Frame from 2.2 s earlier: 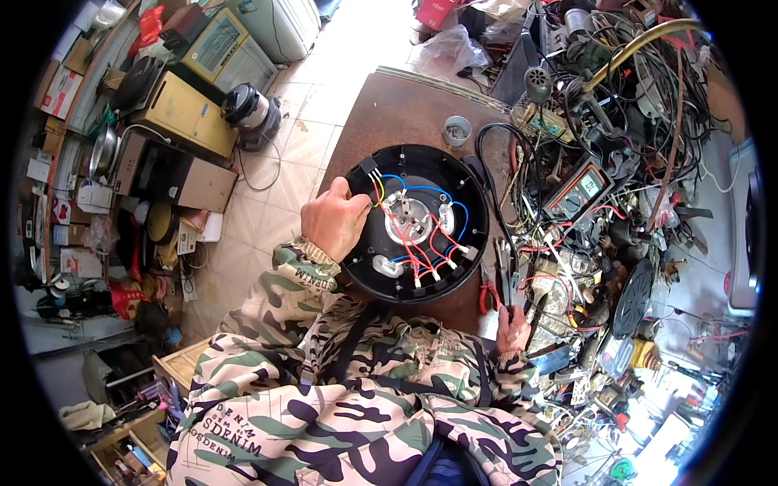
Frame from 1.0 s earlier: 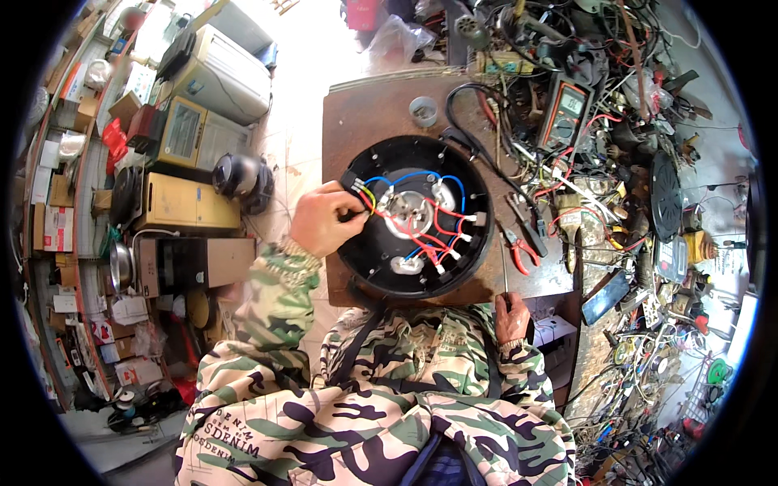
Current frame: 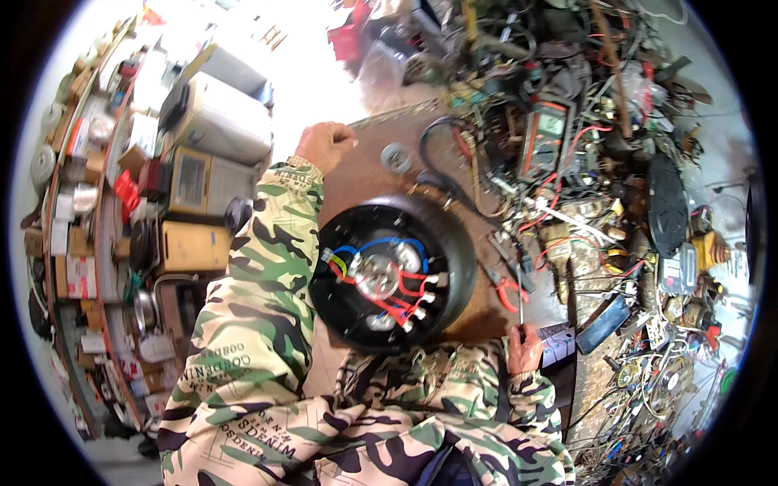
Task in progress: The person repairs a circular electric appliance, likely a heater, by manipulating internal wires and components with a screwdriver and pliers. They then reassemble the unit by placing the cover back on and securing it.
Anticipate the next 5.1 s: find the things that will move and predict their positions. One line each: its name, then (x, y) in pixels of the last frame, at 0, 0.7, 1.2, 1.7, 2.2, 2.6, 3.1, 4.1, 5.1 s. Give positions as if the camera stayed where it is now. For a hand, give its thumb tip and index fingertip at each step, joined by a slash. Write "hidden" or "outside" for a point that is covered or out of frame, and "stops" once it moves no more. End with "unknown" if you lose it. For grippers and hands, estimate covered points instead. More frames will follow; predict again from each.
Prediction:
long thin screwdriver: (521, 312) (500, 316) (500, 320) (502, 308) (520, 294) (526, 273) (520, 262) (514, 256) (432, 290)
left hand: (353, 144)/(353, 139) (338, 296)/(332, 289) (352, 277)/(346, 268) (350, 277)/(345, 272) (345, 271)/(340, 271) (366, 264)/(360, 252) (394, 247)/(391, 239) (388, 248)/(384, 238) (392, 246)/(396, 233)
right hand: (514, 328)/(518, 328) (494, 335)/(499, 333) (494, 338)/(498, 337) (498, 329)/(502, 327) (515, 314)/(520, 312) (523, 292)/(526, 290) (517, 281)/(520, 280) (515, 276)/(519, 273) (453, 324)/(441, 296)

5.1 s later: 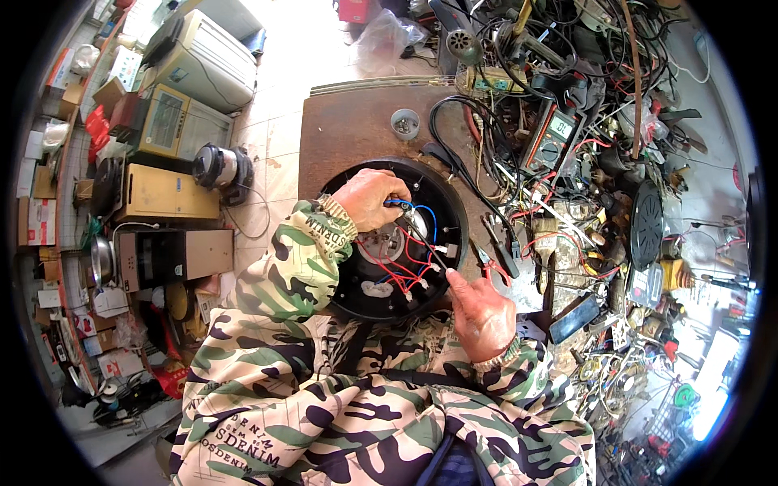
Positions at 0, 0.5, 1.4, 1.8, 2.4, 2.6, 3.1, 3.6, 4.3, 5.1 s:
long thin screwdriver: (440, 262) (435, 264) (437, 260) (433, 267) (430, 274) (428, 272) (427, 271) (428, 266) (422, 275) (421, 273)
right hand: (456, 299)/(450, 270) (445, 311)/(443, 271) (449, 295)/(446, 268) (442, 308)/(442, 278) (434, 308)/(437, 285) (434, 310)/(436, 283) (433, 313)/(435, 279) (433, 315)/(436, 275) (418, 308)/(430, 279) (426, 308)/(434, 278)

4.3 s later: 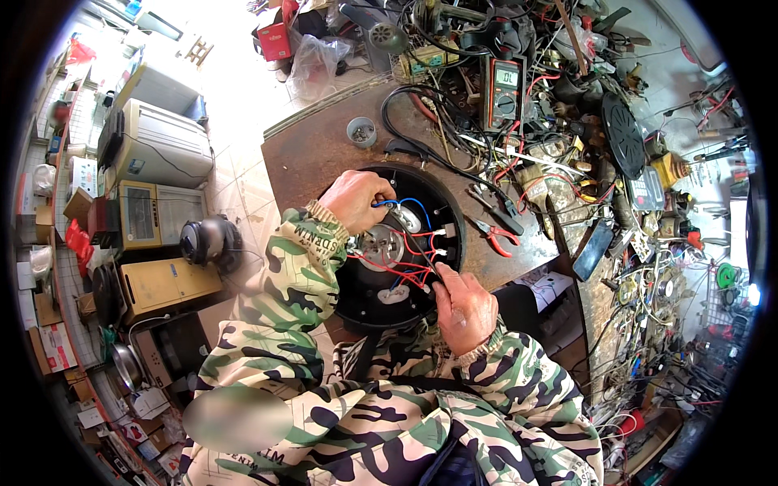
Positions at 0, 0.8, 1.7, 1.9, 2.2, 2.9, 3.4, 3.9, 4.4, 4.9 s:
long thin screwdriver: (429, 261) (427, 259) (429, 257) (428, 258) (429, 260) (429, 267) (429, 267) (430, 268) (427, 268) (422, 277)
left hand: (382, 210)/(387, 197) (377, 213)/(380, 200) (377, 215)/(373, 205) (377, 216)/(372, 207) (378, 217)/(373, 209) (374, 220)/(377, 209) (371, 214)/(373, 206) (364, 213)/(373, 210) (363, 208)/(371, 208) (340, 135)/(340, 136)
right hand: (439, 294)/(439, 262) (446, 292)/(442, 259) (448, 288)/(442, 261) (444, 285)/(442, 263) (444, 285)/(443, 265) (449, 296)/(444, 271) (444, 292)/(444, 271) (442, 292)/(444, 271) (440, 291)/(441, 270) (442, 301)/(442, 281)

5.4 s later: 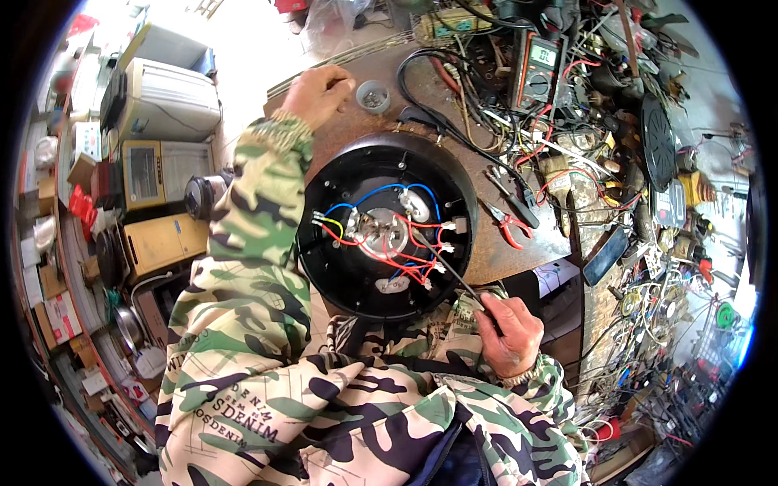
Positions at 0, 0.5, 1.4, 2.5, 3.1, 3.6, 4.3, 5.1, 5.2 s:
long thin screwdriver: (464, 284) (463, 313) (449, 317) (441, 324) (441, 318) (442, 319) (445, 328) stops
left hand: (349, 87)/(348, 86) (352, 273)/(347, 264) (409, 277)/(404, 262) (415, 269)/(421, 256) (413, 265)/(415, 252) (408, 265)/(410, 253) (409, 263)/(407, 254) stops
right hand: (477, 314)/(484, 296) (488, 338)/(488, 323) (461, 354)/(462, 337) (450, 354)/(454, 341) (455, 356)/(456, 336) (454, 353)/(456, 338) (454, 362)/(460, 350) stops

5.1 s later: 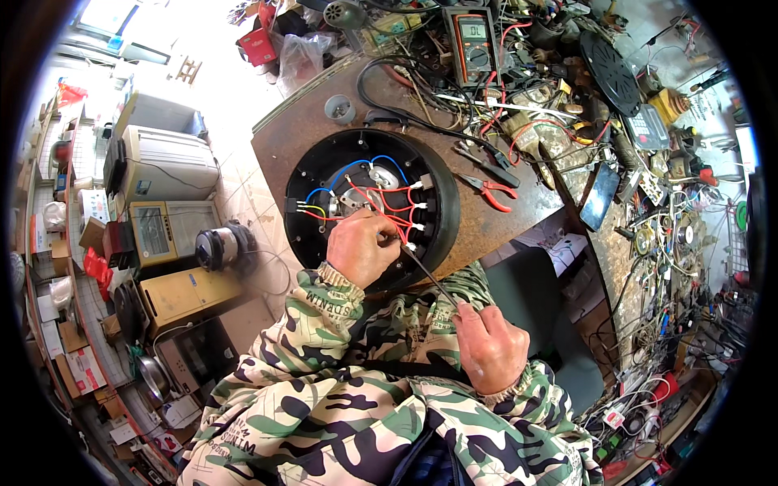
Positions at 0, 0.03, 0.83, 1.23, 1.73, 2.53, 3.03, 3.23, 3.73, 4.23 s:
long thin screwdriver: (441, 288) (441, 288) (456, 288) (478, 256) (440, 274) (371, 264) stops
left hand: (395, 240)/(394, 234) (395, 241)/(394, 234) (324, 112)/(322, 108) (316, 104)/(313, 103) (297, 255)/(290, 245) (335, 236)/(330, 219) stops
right hand: (461, 324)/(462, 306) (461, 324)/(463, 306) (476, 323)/(480, 307) (498, 292)/(505, 274) (469, 299)/(466, 277) (399, 293)/(384, 275) (406, 300)/(387, 276) (402, 297)/(387, 279) (399, 299)/(383, 279) (395, 299)/(384, 278)

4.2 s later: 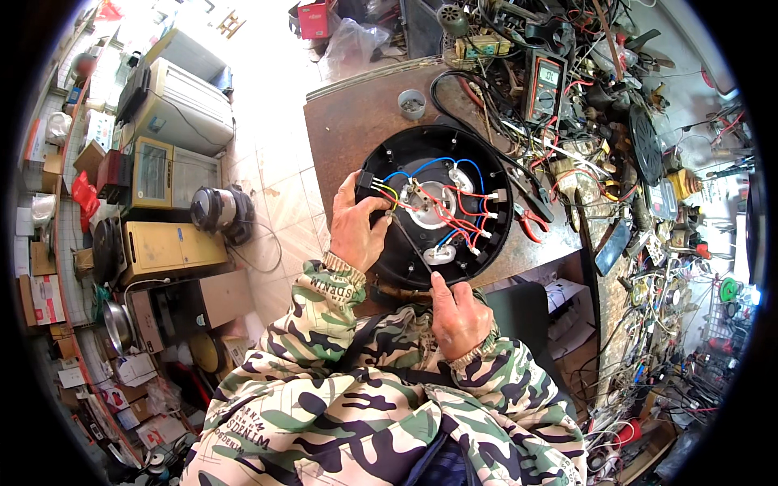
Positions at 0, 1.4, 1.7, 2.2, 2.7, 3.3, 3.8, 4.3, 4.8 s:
long thin screwdriver: (424, 261) (425, 264) (424, 265) (425, 265) (425, 265) (427, 265) (461, 274) (512, 273) (533, 253)
left hand: (385, 220)/(385, 206) (382, 221)/(382, 206) (382, 221)/(380, 208) (382, 221)/(379, 209) (381, 221)/(381, 207) (371, 225)/(371, 214) (375, 133)/(373, 129) (398, 102)/(396, 105) (340, 225)/(335, 215)
right hand: (439, 298)/(436, 276) (432, 295)/(439, 275) (432, 297)/(439, 277) (432, 296)/(439, 276) (432, 295)/(439, 275) (438, 294)/(444, 278) (471, 301)/(478, 286) (518, 307)/(526, 295) (520, 269)/(519, 273)

